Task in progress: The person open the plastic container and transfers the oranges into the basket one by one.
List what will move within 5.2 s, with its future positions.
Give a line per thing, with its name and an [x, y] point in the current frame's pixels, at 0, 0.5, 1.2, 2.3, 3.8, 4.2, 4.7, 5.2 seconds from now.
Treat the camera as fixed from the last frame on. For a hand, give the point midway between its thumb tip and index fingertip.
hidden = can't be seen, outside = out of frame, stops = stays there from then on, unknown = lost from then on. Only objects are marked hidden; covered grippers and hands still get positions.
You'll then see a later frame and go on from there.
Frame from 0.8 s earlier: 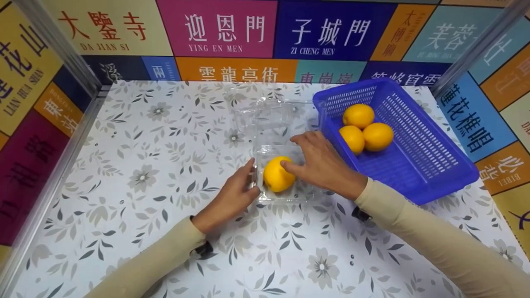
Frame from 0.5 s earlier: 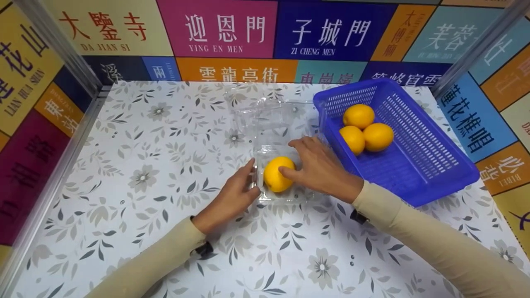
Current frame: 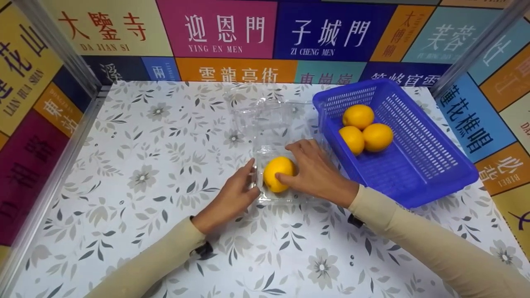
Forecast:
orange: [279, 175] [279, 174] [278, 173] [281, 167] [296, 141] [301, 132] [314, 122] [329, 115]
right hand: [287, 158] [285, 165] [281, 169] [285, 161] [300, 135] [306, 126] [318, 116] [332, 108]

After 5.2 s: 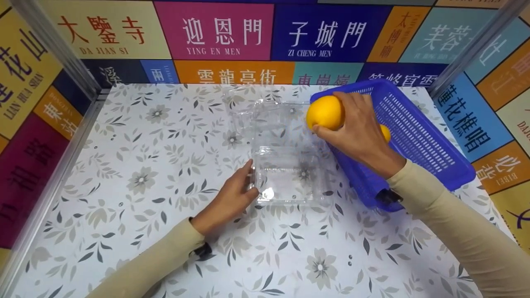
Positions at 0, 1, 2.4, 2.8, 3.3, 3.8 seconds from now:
orange: [325, 115] [351, 113] [364, 142] [366, 153] [366, 160] [365, 162]
right hand: [329, 108] [354, 106] [365, 137] [369, 149] [366, 160] [364, 162]

